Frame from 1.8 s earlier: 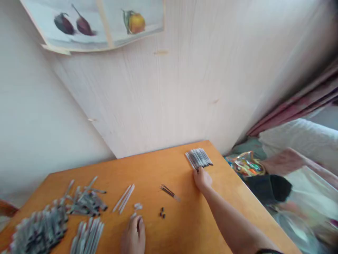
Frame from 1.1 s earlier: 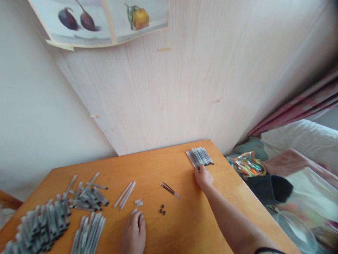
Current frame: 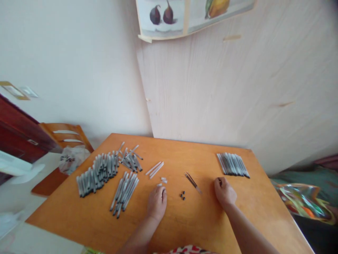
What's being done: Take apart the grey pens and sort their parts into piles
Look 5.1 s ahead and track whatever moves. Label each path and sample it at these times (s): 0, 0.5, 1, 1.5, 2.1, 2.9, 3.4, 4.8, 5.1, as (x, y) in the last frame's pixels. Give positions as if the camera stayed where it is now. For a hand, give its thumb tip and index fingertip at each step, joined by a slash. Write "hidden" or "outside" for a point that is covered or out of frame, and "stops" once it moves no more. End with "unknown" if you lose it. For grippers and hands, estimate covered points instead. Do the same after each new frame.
grey pen barrel: (157, 170) (157, 170) (157, 170) (158, 172) (168, 183) (165, 189) (158, 190) (158, 190) (156, 184)
black ink refill: (193, 183) (193, 183) (193, 183) (193, 183) (193, 183) (193, 183) (191, 182) (197, 177) (190, 173)
left hand: (164, 192)/(166, 192) (154, 183)/(155, 183) (151, 180)/(152, 179) (152, 181)/(153, 181) (163, 188)/(164, 187) (163, 185)/(166, 185) (158, 183)/(158, 186) (159, 183)/(160, 185) (162, 181)/(163, 180)
right hand: (218, 180)/(218, 182) (213, 181)/(213, 183) (213, 182)/(214, 184) (213, 182)/(214, 184) (191, 182)/(189, 175) (182, 196)/(181, 199) (199, 189)/(200, 189) (200, 185)/(199, 186) (191, 181)/(190, 177)

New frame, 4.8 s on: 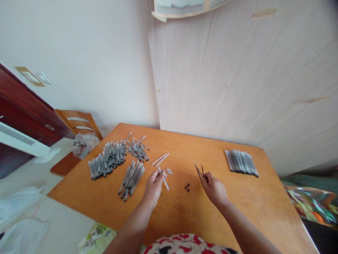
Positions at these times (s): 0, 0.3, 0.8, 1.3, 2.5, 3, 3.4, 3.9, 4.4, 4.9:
grey pen barrel: (164, 179) (162, 173) (166, 174) (167, 177) (167, 177) (160, 174) (158, 175) (159, 175) (169, 170) (172, 171)
black ink refill: (202, 171) (196, 167) (180, 169) (178, 172) hidden hidden hidden hidden hidden hidden
small black pen end plug: (188, 185) (188, 185) (188, 185) (188, 185) (188, 185) (189, 185) (189, 186) (188, 186) (182, 165) (180, 166)
left hand: (165, 173)/(166, 175) (168, 172)/(169, 171) (171, 176)/(173, 173) (172, 178)/(175, 175) (172, 176)/(174, 175) (163, 175)/(164, 173) (162, 174)/(163, 173) (163, 175)/(165, 174) (172, 172)/(175, 169) (175, 174)/(178, 169)
right hand: (204, 179)/(204, 179) (197, 174)/(196, 170) (195, 167)/(190, 166) (192, 167)/(188, 167) (194, 181)/(192, 181) (190, 191)/(192, 190) (190, 190)/(192, 190) (189, 190)/(190, 192) (185, 165)/(186, 164) (182, 168)/(182, 166)

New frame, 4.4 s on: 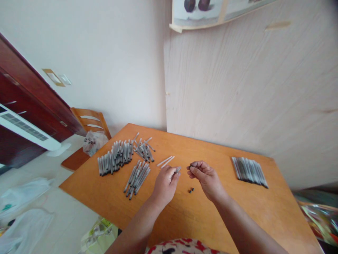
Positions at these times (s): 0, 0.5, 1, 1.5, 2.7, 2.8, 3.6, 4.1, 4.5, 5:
grey pen barrel: (175, 172) (178, 173) (179, 174) (179, 174) (180, 173) (180, 173) (181, 175) (180, 171) (181, 166) (182, 170)
left hand: (179, 174)/(181, 172) (181, 176)/(184, 172) (182, 176)/(184, 174) (182, 176)/(184, 173) (182, 174)/(184, 172) (181, 174)/(183, 172) (183, 176)/(184, 175) (182, 171)/(184, 170) (181, 169)/(183, 163) (183, 171)/(185, 172)
right hand: (193, 168)/(193, 167) (189, 171)/(189, 169) (188, 173)/(188, 172) (188, 173)/(188, 173) (190, 167)/(190, 177) (191, 167)/(190, 174) (188, 169)/(190, 180) (188, 169)/(186, 171) (189, 165)/(187, 167) (190, 166)/(192, 175)

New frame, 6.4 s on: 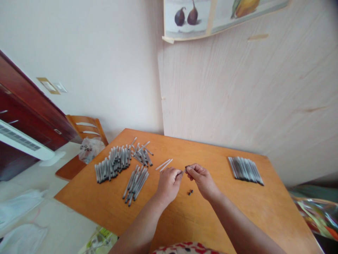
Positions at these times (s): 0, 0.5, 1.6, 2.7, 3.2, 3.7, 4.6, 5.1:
grey pen barrel: (178, 174) (178, 173) hidden (155, 170) (159, 162) (164, 160) (169, 159) (171, 155)
small black pen end plug: hidden hidden hidden hidden (149, 153) (152, 150) (158, 149) (160, 144)
clear pen cap: hidden hidden (174, 179) (175, 179) (178, 170) (177, 171) (179, 168) (182, 163)
right hand: (189, 169)/(188, 174) (190, 168)/(190, 173) (186, 170)/(185, 173) (177, 181)/(178, 183) (181, 172)/(180, 176) (179, 173)/(180, 177) (180, 171)/(181, 173) (184, 167)/(184, 168)

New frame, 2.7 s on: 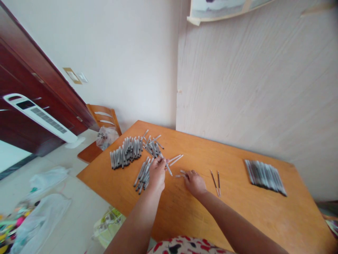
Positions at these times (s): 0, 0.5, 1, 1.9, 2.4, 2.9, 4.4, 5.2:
grey pen barrel: (166, 164) (171, 156) (176, 155) (182, 154) (185, 150) (191, 148) (194, 148) (204, 155)
small black pen end plug: hidden (161, 146) (165, 144) (172, 143) (174, 138) (178, 135) (181, 134) (192, 139)
clear pen cap: (184, 175) (190, 166) (190, 167) (193, 165) (197, 160) (205, 161) (209, 161) (218, 169)
left hand: (167, 159)/(165, 159) (170, 151)/(168, 152) (175, 150)/(172, 151) (185, 152)/(183, 154) (190, 148)/(187, 151) (196, 147)/(193, 148) (200, 150)/(196, 150) (211, 156)/(205, 155)
right hand: (186, 177)/(187, 178) (193, 169)/(192, 172) (192, 170)/(192, 174) (193, 168)/(193, 170) (197, 164)/(197, 166) (205, 164)/(204, 166) (219, 167)/(215, 169) (218, 170)/(215, 172)

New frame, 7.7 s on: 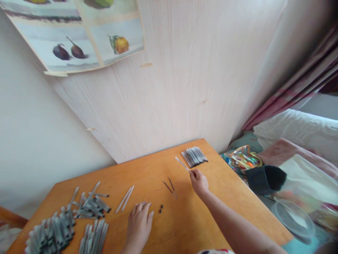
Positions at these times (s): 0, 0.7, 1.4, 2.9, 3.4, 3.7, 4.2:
clear pen cap: (177, 159) (183, 154) stops
left hand: (150, 212)/(151, 205) (149, 222)/(148, 216) (149, 222)/(148, 216) (141, 220)/(142, 216) (126, 210)/(124, 209) stops
right hand: (191, 173)/(190, 176) (193, 166)/(194, 170) (193, 166)/(194, 169) (185, 179)/(187, 180) (185, 179)/(187, 179) (185, 179)/(187, 180) (183, 181)/(184, 182)

